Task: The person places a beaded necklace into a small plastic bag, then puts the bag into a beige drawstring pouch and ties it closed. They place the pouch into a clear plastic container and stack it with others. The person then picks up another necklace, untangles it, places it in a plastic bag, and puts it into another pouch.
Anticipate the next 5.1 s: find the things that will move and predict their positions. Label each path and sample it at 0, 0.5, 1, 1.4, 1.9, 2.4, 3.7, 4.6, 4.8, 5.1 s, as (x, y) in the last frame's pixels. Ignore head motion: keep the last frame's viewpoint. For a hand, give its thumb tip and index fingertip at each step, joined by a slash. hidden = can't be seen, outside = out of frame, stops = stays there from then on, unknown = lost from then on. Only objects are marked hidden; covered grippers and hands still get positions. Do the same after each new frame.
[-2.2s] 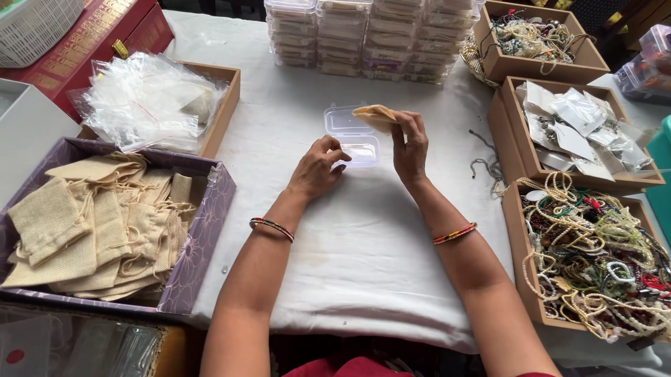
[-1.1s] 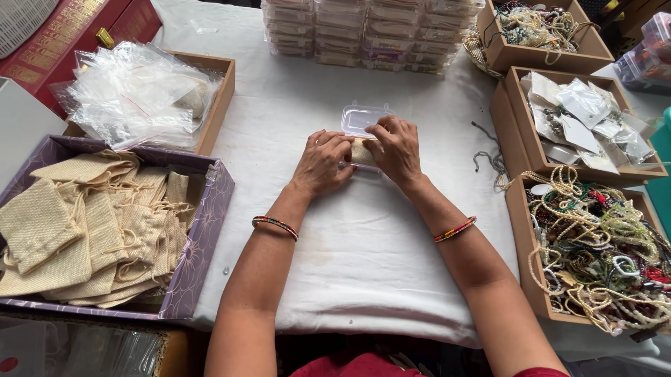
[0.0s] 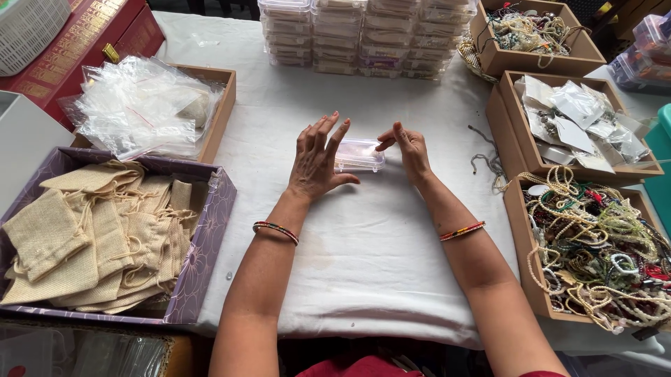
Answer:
clear plastic container with hinged lid: (360, 156) (358, 154) (361, 153) (358, 149) (360, 149) (353, 144) outside outside outside outside
left hand: (361, 185)/(349, 125) (359, 185)/(352, 137) (349, 171)/(350, 144) (349, 157)/(350, 136) (351, 157)/(351, 128) (347, 154)/(339, 119) (352, 150)/(342, 150) stops
right hand: (397, 124)/(381, 142) (369, 143)/(374, 136) (360, 169)/(365, 147) (362, 161)/(367, 128) (364, 155)/(366, 131) (369, 154)/(369, 140) outside outside outside outside

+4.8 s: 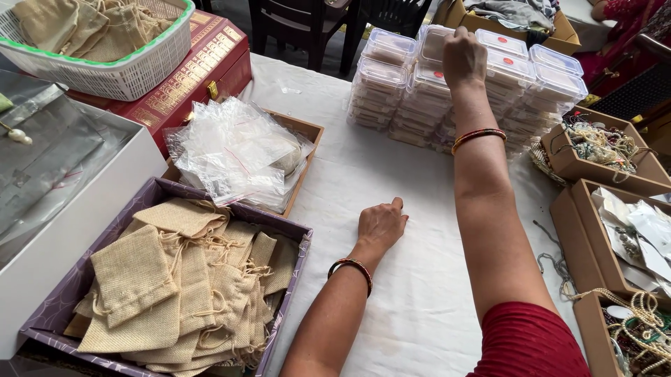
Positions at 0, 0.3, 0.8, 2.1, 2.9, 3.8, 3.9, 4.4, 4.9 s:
cream beaded necklace: hidden hidden hidden hidden hidden outside outside (463, 269) (463, 269)
light green beaded necklace: hidden hidden hidden hidden outside outside outside (462, 245) (469, 226)
grey-white beaded necklace: hidden hidden hidden hidden hidden outside (634, 303) (439, 249) (439, 249)
dark beaded necklace with red tassel: hidden hidden hidden hidden hidden outside outside (464, 246) (464, 246)
left hand: (404, 217)/(394, 215) (406, 217)/(396, 214) (405, 217)/(396, 215) (393, 207)/(383, 201) (409, 230)/(402, 222) (405, 226)/(398, 218) (404, 227)/(397, 218) (405, 205)/(397, 201) (432, 228)/(431, 208)
right hand: (453, 45)/(454, 42) (446, 64)/(449, 18) (448, 57)/(455, 5) (570, 203)/(575, 157) outside outside unknown

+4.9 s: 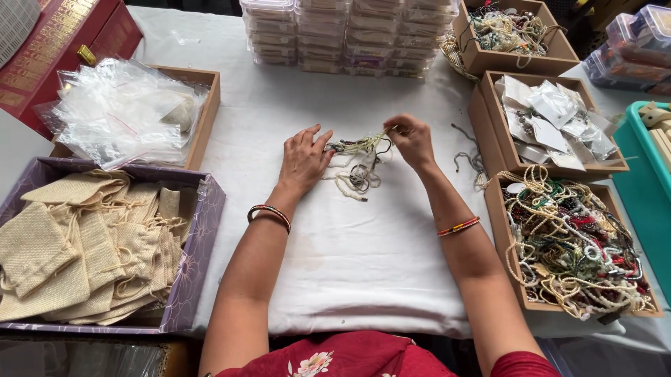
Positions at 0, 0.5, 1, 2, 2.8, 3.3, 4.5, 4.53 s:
cream beaded necklace: (351, 180) (351, 180) (351, 180) (351, 180) (329, 148) (334, 146) (333, 141) (334, 140)
light green beaded necklace: (367, 143) (361, 130) (297, 117) stops
dark beaded necklace with red tassel: (354, 162) (354, 162) (345, 152) (407, 137) (440, 130) stops
left hand: (334, 153)/(331, 134) (346, 137)/(351, 131) (319, 145)/(312, 141) (276, 136)/(276, 124) (317, 155)/(300, 134) (300, 141)/(300, 134) (295, 137)/(298, 134) (295, 137)/(297, 134)
right hand: (384, 131)/(381, 127) (377, 127)/(375, 122) (370, 144)/(367, 142) (414, 118)/(411, 108) (358, 144)/(356, 141) (424, 112)/(421, 102) (363, 127)/(393, 83) (361, 127)/(387, 84)

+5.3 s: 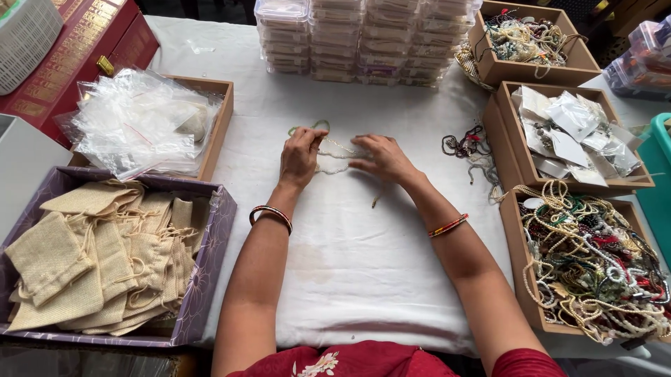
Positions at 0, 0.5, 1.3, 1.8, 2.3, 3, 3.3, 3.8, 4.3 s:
cream beaded necklace: (341, 153) (357, 145) (360, 135) (371, 136) (374, 138) (377, 134) (346, 137) (358, 134) (370, 135)
light green beaded necklace: (317, 127) (325, 137) (355, 141) (366, 137) (361, 140) (343, 161) (341, 154) (346, 151) (350, 150)
grey-white beaded necklace: (335, 171) (335, 171) (335, 171) (370, 169) (458, 166) (472, 170) stops
left hand: (321, 138)/(324, 135) (335, 135)/(337, 127) (314, 138)/(317, 128) (330, 152)/(329, 142) (318, 134)/(317, 133) (330, 142)/(335, 129) (307, 141)/(303, 140) (307, 148)/(295, 144) (303, 142)/(293, 143)
right hand: (353, 158)/(357, 142) (366, 140)/(368, 118) (397, 123)/(395, 116) (407, 170)/(403, 154) (434, 130)/(447, 107) (358, 165)/(348, 148) (379, 142)/(378, 139) (412, 136)/(419, 132) (386, 146)/(386, 145)

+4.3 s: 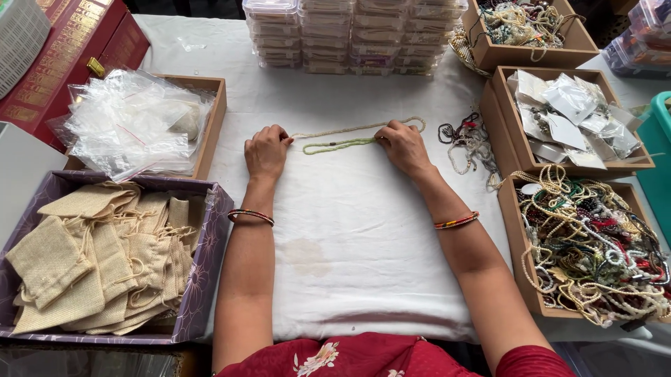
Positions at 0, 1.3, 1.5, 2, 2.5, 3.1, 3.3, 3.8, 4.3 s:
cream beaded necklace: (362, 128) (369, 119) (361, 123) (349, 135) (328, 134) (329, 129) (332, 132) (325, 127) (343, 130)
light green beaded necklace: (341, 145) (415, 134) (415, 134) (415, 134) (415, 134) (415, 134) (415, 134) (415, 134) hidden
grey-white beaded necklace: (467, 157) (455, 151) (454, 145) (413, 161) (406, 152) (341, 126) (336, 128) (323, 125) (343, 128)
left hand: (294, 138)/(284, 139) (312, 128)/(316, 119) (317, 135)/(324, 124) (333, 149)/(336, 147) (301, 124)/(304, 122) (254, 117)/(255, 116) (264, 119)/(263, 119) (261, 122)/(262, 126) (277, 136)/(276, 137)
right hand: (379, 138)/(378, 137) (471, 139)/(473, 137) (408, 126)/(406, 125) (337, 145)/(340, 135) (347, 153)/(348, 140) (467, 119)/(471, 114) (411, 136)/(414, 123) (369, 118)/(381, 99) (401, 105)/(418, 92)

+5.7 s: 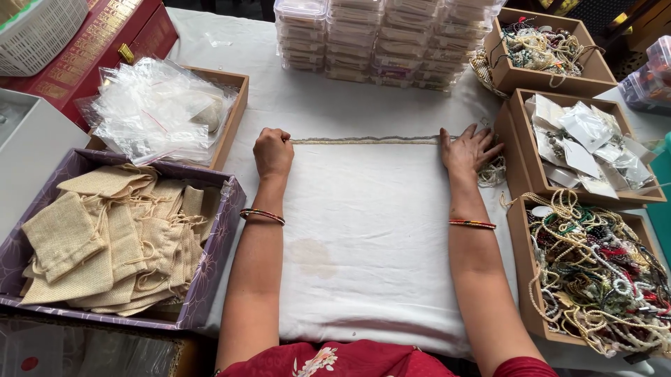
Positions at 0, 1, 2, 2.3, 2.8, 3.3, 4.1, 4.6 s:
cream beaded necklace: (365, 142) (377, 148) (380, 140) (370, 140) (369, 138) (351, 131) (384, 135) (382, 135)
grey-white beaded necklace: (365, 138) (377, 144) (380, 137) (370, 137) (369, 135) (351, 129) (385, 133) (382, 133)
left hand: (288, 140)/(287, 137) (342, 154)/(328, 124) (301, 137)/(285, 115) (302, 135)/(285, 116) (309, 131)/(293, 108) (310, 135)/(293, 114) (299, 129)/(302, 130) (308, 133)/(302, 132)
right hand: (441, 128)/(469, 119) (361, 157)/(370, 128) (293, 147)/(298, 120) (358, 138)/(373, 114) (427, 128)/(446, 111) (363, 132)/(375, 108) (476, 133)/(472, 133) (378, 142)/(393, 116)

